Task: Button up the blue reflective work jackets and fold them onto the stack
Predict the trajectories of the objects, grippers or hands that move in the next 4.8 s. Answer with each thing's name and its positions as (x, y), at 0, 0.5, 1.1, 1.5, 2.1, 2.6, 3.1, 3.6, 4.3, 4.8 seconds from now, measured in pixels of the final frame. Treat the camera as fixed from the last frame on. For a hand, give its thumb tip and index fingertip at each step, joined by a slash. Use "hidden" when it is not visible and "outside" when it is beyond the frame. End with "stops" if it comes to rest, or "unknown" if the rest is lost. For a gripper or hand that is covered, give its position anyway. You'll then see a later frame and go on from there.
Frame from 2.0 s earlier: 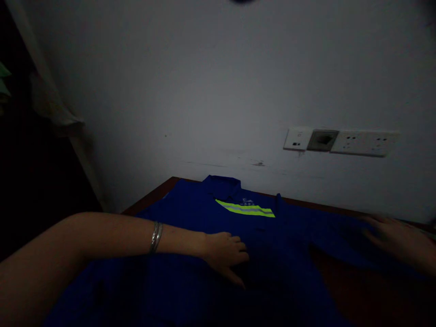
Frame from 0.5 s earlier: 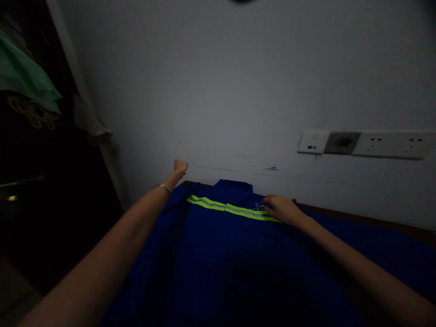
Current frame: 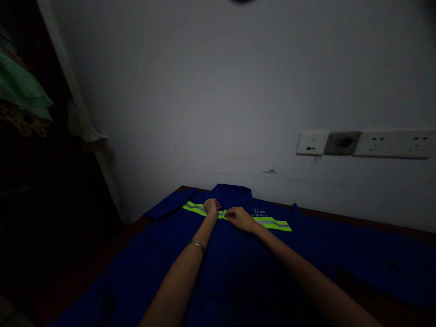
blue work jacket with reflective stripe: (221, 263) (222, 255) (221, 254) (219, 258) stops
left hand: (216, 202)/(218, 200) (223, 208)/(225, 206) (223, 213)/(223, 209) (224, 219)/(223, 224) (223, 217)/(223, 221) (224, 225)/(222, 224) (222, 226)/(222, 225) (224, 224)/(221, 224) (221, 217)/(221, 219) (218, 223)/(220, 224)
right hand: (230, 218)/(223, 218) (232, 220)/(226, 218) (231, 220)/(226, 218) (227, 221)/(225, 221) (225, 221)/(225, 222) (225, 221)/(226, 222) (226, 220)/(226, 221) (226, 219)/(226, 220) (217, 224)/(219, 218) (228, 222)/(222, 219)

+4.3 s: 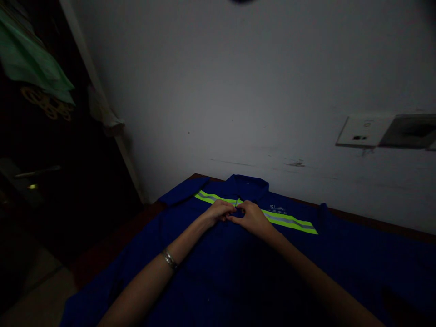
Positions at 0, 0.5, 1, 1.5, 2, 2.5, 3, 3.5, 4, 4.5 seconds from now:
blue work jacket with reflective stripe: (231, 253) (231, 254) (232, 256) (227, 258) (228, 257) (228, 256) (227, 256) (227, 255) (225, 257) (224, 263)
left hand: (236, 210)/(235, 213) (232, 216)/(234, 217) (241, 224)/(233, 230) (223, 245)/(221, 249) (225, 247)/(224, 245) (231, 246)/(224, 246) (228, 245)/(221, 243) (224, 237)/(221, 242) (220, 240)/(221, 246) (216, 287)/(211, 280)
right hand: (231, 218)/(233, 211) (243, 216)/(236, 212) (251, 201)/(247, 198) (238, 243)/(230, 244) (229, 245)/(224, 242) (232, 242)/(227, 232) (232, 237)/(224, 233) (227, 241)/(221, 237) (228, 247)/(221, 239) (236, 225)/(229, 219)

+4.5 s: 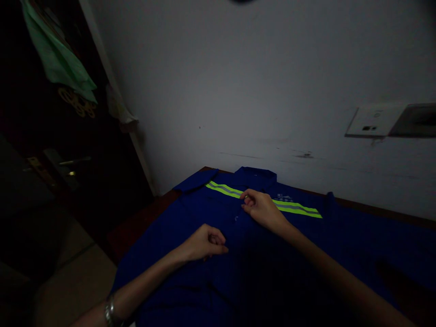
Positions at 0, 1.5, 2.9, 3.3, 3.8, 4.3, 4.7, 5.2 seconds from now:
blue work jacket with reflective stripe: (236, 234) (236, 241) stops
left hand: (230, 251)/(225, 248) (230, 238)/(225, 237) (228, 241)/(223, 240) (221, 239)/(222, 236) (228, 238)/(227, 238) (229, 235)/(227, 237) (228, 235)/(227, 238) (229, 237)/(226, 242)
right hand: (245, 205)/(240, 200) (230, 230)/(229, 229) (232, 236)/(227, 237) (232, 235)/(225, 236) (233, 237)/(228, 237) (233, 237)/(227, 237) (232, 238)/(227, 237) (229, 244)/(229, 239)

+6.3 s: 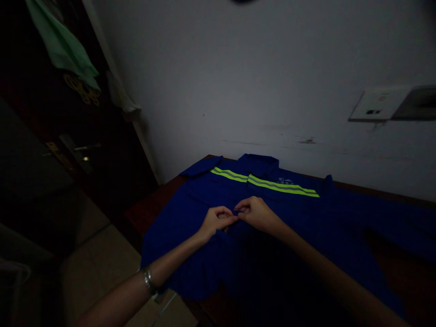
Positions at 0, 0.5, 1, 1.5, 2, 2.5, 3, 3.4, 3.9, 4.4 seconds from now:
blue work jacket with reflective stripe: (240, 218) (241, 218) (241, 216) (243, 215) (243, 210) (244, 201) (247, 197) stops
left hand: (240, 218)/(233, 219) (240, 219)/(232, 219) (231, 215)/(231, 212) (231, 240)/(233, 234) (233, 209)/(238, 207) (230, 192)/(234, 187) (241, 180)/(242, 173) (243, 178)/(242, 176) (248, 185)/(247, 179) (247, 185)/(246, 179)
right hand: (240, 215)/(233, 211) (241, 216)/(233, 213) (243, 213)/(235, 210) (250, 197)/(242, 192) (254, 184)/(248, 178) (241, 196)/(237, 193) (253, 187)/(246, 181) (259, 186)/(251, 179) (262, 185)/(252, 179) (253, 185)/(249, 185)

